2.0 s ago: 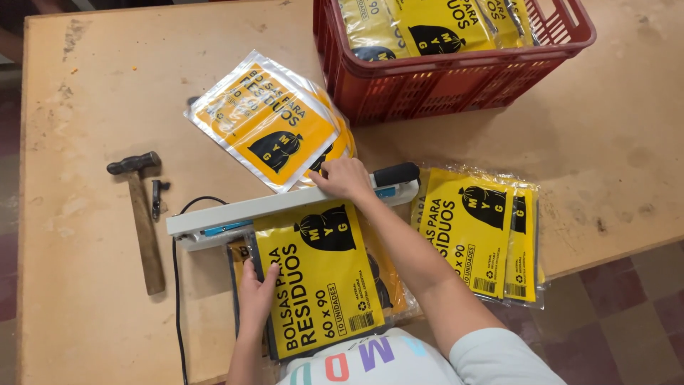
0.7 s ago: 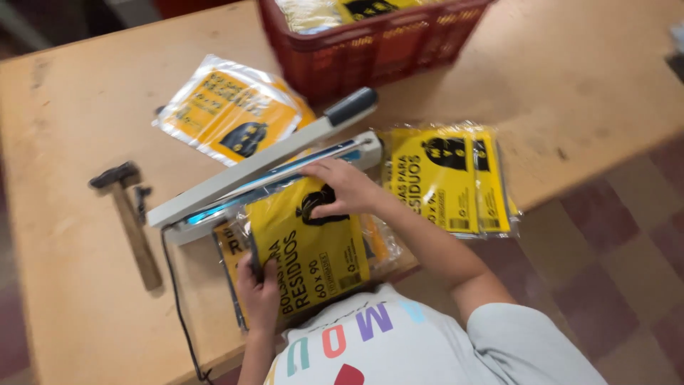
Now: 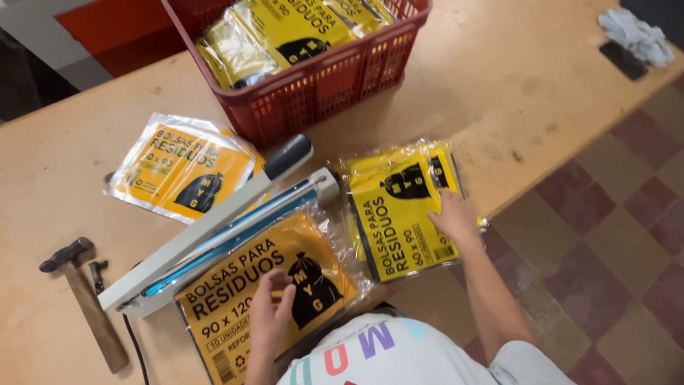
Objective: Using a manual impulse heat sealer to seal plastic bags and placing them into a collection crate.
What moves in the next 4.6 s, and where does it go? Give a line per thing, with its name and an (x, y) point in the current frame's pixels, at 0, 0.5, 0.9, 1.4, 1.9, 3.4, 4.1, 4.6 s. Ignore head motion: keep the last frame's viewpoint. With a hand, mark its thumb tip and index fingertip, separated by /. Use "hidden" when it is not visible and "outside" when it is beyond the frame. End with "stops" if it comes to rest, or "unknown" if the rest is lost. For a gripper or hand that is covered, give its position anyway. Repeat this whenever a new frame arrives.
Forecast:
yellow 60x90 trash bag pack: (404, 217) (384, 229) stops
yellow 60x90 trash bag pack: (299, 29) (293, 15) (296, 16) (275, 8) (293, 226) (285, 290) stops
left hand: (292, 287)/(286, 273) (296, 285)/(290, 279) (306, 284)/(300, 282) (303, 287)/(294, 276) (253, 307)/(225, 291) (202, 283)/(196, 281) (206, 277)/(206, 280) (197, 276)/(201, 276)
right hand: (426, 208)/(436, 196) (283, 59)/(291, 52) (288, 65)/(302, 58) outside (351, 150)/(339, 124) (286, 207)/(284, 205) (284, 200)/(286, 200) (214, 201)/(235, 191)

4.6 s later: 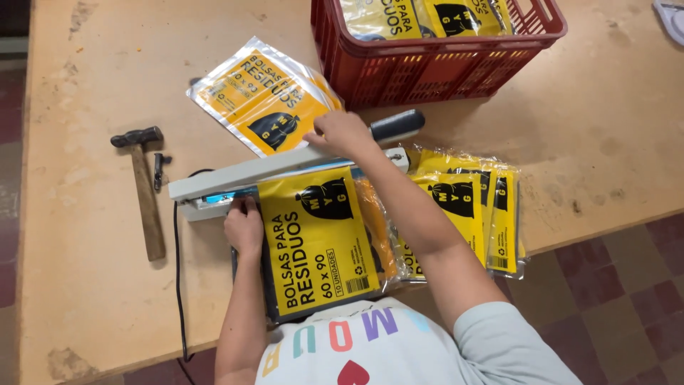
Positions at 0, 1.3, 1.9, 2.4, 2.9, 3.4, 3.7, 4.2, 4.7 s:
heat sealer lever arm: (297, 158) (289, 172) (297, 156) stops
yellow 60x90 trash bag pack: (320, 242) (315, 243) (319, 243) (346, 249) (353, 247) (352, 247) (353, 248) (449, 220) (452, 224)
left hand: (250, 200)/(251, 202) (281, 226)/(261, 224) (277, 242)/(275, 240) (291, 220)/(291, 218) (292, 222)/(294, 221) (285, 221)/(288, 222) (290, 218)/(285, 225) (277, 231)/(274, 231) (317, 248)/(315, 245)
right hand: (305, 135)/(321, 135) (299, 146)/(325, 160) (334, 187)/(342, 173) (383, 247)/(376, 237) (389, 242)/(380, 235) (392, 242)/(384, 239) (393, 244)/(385, 240) (473, 223)/(474, 220) (452, 68)/(459, 54)

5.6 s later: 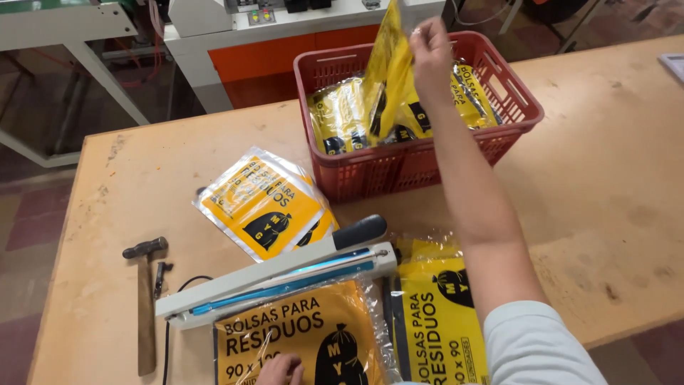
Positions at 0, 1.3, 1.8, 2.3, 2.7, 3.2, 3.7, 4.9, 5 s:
yellow 60x90 trash bag pack: (388, 73) (311, 363) (304, 354) (307, 348) (304, 353) (302, 356) (301, 349) (292, 375) (292, 376)
left hand: (304, 365)/(302, 363) (260, 334)/(253, 329) (234, 320)/(239, 316) (232, 318)/(238, 322) (257, 335)/(255, 333) (264, 344)/(262, 339) (264, 346)/(256, 338) (210, 357)/(216, 356) (205, 360)/(210, 357)
right hand: (418, 37)/(418, 43) (339, 298)/(343, 295) (316, 275)/(322, 274) (287, 252)/(311, 258) (285, 256)/(315, 261) (287, 259)/(315, 258) (284, 259)/(312, 259) (313, 312)/(312, 316) (315, 310)/(312, 314)

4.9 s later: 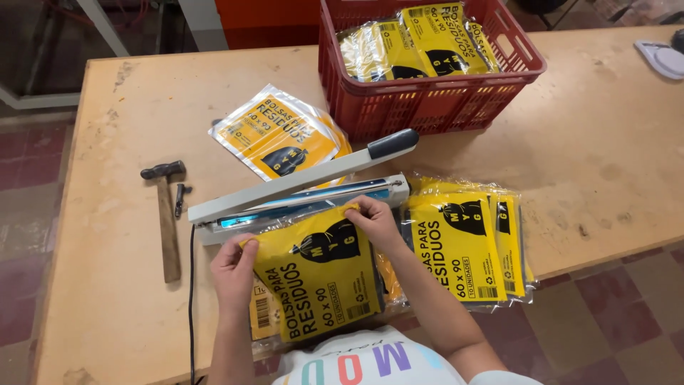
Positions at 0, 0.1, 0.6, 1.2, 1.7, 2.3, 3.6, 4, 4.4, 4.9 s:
yellow 60x90 trash bag pack: (318, 273) (319, 273) (319, 272) (322, 274) (327, 269) (463, 237) (457, 236) stops
yellow 60x90 trash bag pack: (444, 41) (444, 41) (444, 41) (444, 41) (444, 41) (444, 41) (449, 41) (439, 27) (411, 76) (317, 242)
left hand: (255, 243)/(259, 243) (251, 243)/(256, 241) (244, 245)/(247, 241) (247, 242)/(255, 240) (247, 238)/(246, 239) (272, 247)/(277, 250) unknown
right hand: (346, 210)/(345, 214) (348, 208)/(345, 211) (355, 203)/(351, 207) (364, 204)/(370, 207) (370, 265)/(364, 254) (468, 238)/(497, 217) (427, 85)/(456, 76) (436, 52)/(440, 55) unknown

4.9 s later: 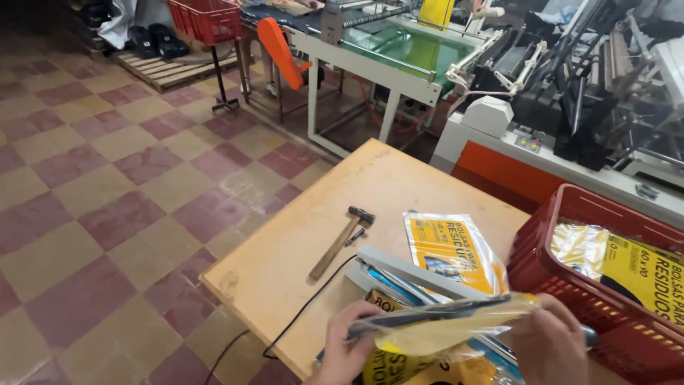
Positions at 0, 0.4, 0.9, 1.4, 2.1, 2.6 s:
heat sealer lever arm: (449, 286) (449, 286) (449, 286) (449, 286) (435, 302) (435, 299)
yellow 60x90 trash bag pack: (438, 334) (399, 370) (407, 382) (414, 371) (410, 372) (415, 362)
left hand: (379, 324)/(383, 319) (361, 329)/(362, 326) (386, 312)/(383, 313) (388, 295)/(387, 301) (390, 299)/(385, 303) (397, 317)/(389, 313)
right hand: (536, 314)/(526, 311) (464, 358)/(472, 339) (476, 354)/(476, 353) (474, 327)/(480, 329) (452, 291)/(461, 315) (446, 294)/(462, 315)

